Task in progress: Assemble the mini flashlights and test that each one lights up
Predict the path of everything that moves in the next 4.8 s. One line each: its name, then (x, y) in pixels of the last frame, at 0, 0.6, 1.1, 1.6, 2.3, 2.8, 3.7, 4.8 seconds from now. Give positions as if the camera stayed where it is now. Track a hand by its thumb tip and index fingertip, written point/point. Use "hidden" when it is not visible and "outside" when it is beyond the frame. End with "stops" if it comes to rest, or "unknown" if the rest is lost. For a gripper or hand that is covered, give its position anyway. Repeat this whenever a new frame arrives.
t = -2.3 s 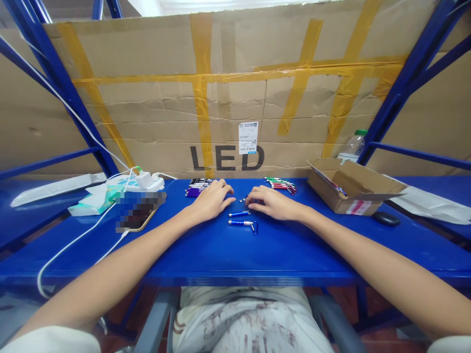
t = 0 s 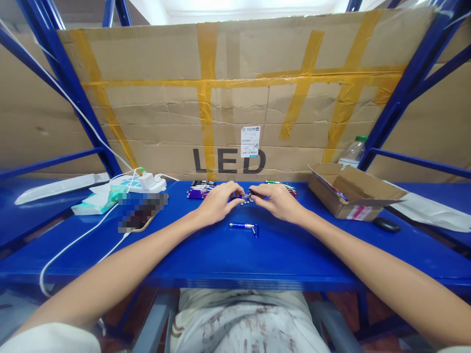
blue mini flashlight: (239, 198) (239, 213) (239, 221) stops
blue mini flashlight: hidden hidden (230, 202) (237, 202) (240, 201) stops
left hand: (244, 199)/(242, 198) (246, 218)/(246, 216) (229, 204)/(228, 201) (239, 205)/(240, 200) (245, 205)/(245, 202) (243, 199)/(247, 198) stops
right hand: (250, 197)/(247, 200) (253, 197)/(264, 212) (249, 209)/(241, 208) (251, 200)/(251, 202) (249, 199)/(250, 198) (248, 199)/(249, 197) (246, 204)/(248, 201) (250, 209)/(250, 211)

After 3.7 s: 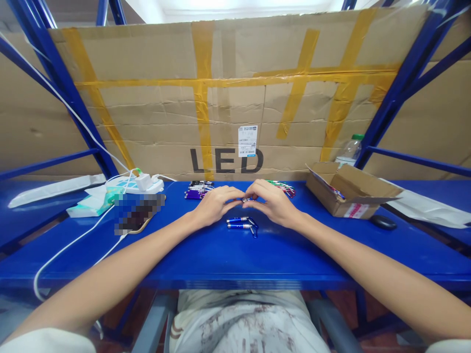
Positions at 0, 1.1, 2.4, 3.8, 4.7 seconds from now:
right hand: (245, 203)/(246, 201) (249, 209)/(249, 210) (246, 202)/(245, 202) (247, 202)/(247, 205) (261, 196)/(245, 190)

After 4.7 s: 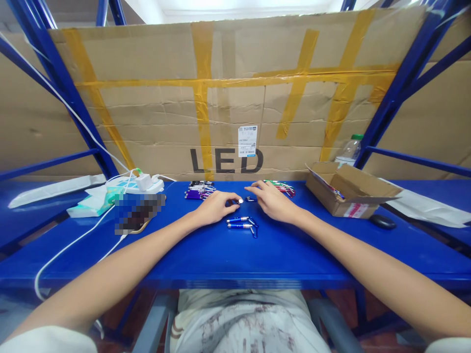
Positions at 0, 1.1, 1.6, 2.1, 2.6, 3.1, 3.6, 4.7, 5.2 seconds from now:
left hand: (239, 205)/(243, 203) (241, 201)/(243, 200) (244, 193)/(240, 206) (245, 196)/(239, 209) (245, 201)/(243, 205) stops
right hand: (260, 195)/(244, 190) (248, 196)/(248, 198) (251, 197)/(247, 199) (250, 198)/(243, 200) (245, 200)/(248, 203) (243, 201)/(249, 203) (246, 202)/(251, 207) (254, 197)/(250, 198) (252, 199)/(249, 204)

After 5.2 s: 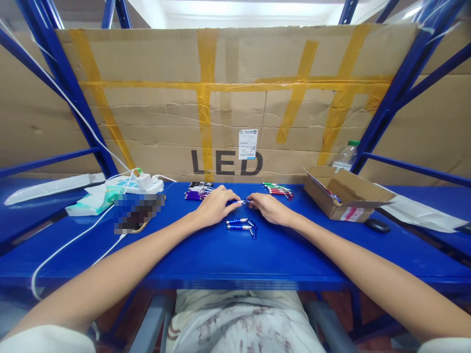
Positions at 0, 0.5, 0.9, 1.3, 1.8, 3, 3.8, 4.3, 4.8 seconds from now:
blue mini flashlight: (238, 227) (238, 227) (238, 227) (238, 227) (238, 227) (239, 214) (239, 214) (241, 210) (241, 210)
blue mini flashlight: (237, 222) (237, 222) (237, 222) (237, 222) (237, 222) (239, 211) (239, 210) (240, 206) (240, 206)
blue mini flashlight: (240, 202) (241, 202) (240, 201) (242, 197) (240, 195) (240, 209) (246, 200) (249, 195) (248, 199)
left hand: (242, 204)/(242, 202) (241, 203)/(243, 202) (243, 202)/(245, 204) (244, 200)/(245, 203) (240, 196)/(240, 195) (241, 216)/(241, 209) (242, 206)/(241, 199) (220, 169)/(232, 181) (218, 169)/(234, 182)
right hand: (252, 201)/(248, 206) (247, 202)/(242, 205) (246, 201)/(242, 205) (249, 199)/(242, 198) (246, 197)/(242, 201) (243, 219)/(242, 211) (244, 214)/(244, 214) (250, 200)/(244, 200) (247, 204)/(247, 207)

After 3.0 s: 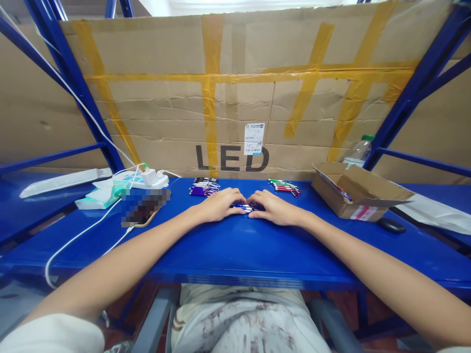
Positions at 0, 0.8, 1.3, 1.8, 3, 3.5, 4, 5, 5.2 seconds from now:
blue mini flashlight: (244, 205) (251, 197) (255, 191) (253, 196) (249, 199) (258, 190) (259, 185) (249, 198) (263, 187)
left hand: (246, 212)/(246, 205) (247, 202)/(246, 195) (225, 165)/(237, 177) (223, 164)/(238, 178) (217, 162)/(240, 180) (218, 162)/(243, 181) (221, 164)/(246, 179) stops
right hand: (248, 216)/(247, 208) (248, 211)/(249, 210) (255, 196)/(249, 196) (252, 201)/(252, 203) (250, 204)/(252, 207) (256, 194)/(258, 198) (258, 190)/(258, 194) (249, 203)/(251, 205) (261, 190)/(264, 194)

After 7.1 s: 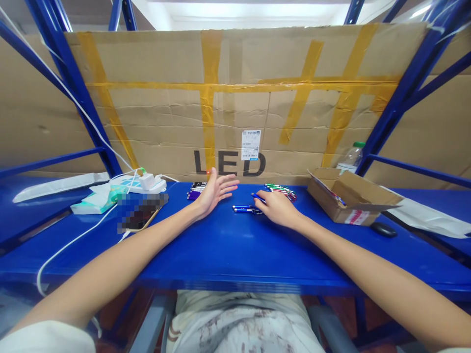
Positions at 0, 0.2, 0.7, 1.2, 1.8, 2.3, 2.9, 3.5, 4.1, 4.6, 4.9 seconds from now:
blue mini flashlight: (257, 196) (252, 200) (255, 199) (251, 202) (251, 198) (244, 204) (245, 201) (244, 206) stops
right hand: (256, 199)/(257, 204) (251, 203)/(253, 209) (253, 203)/(256, 207) (249, 207)/(253, 209) (249, 202)/(251, 205) (244, 210)/(241, 207) (248, 209)/(241, 205) (247, 213)/(241, 210) stops

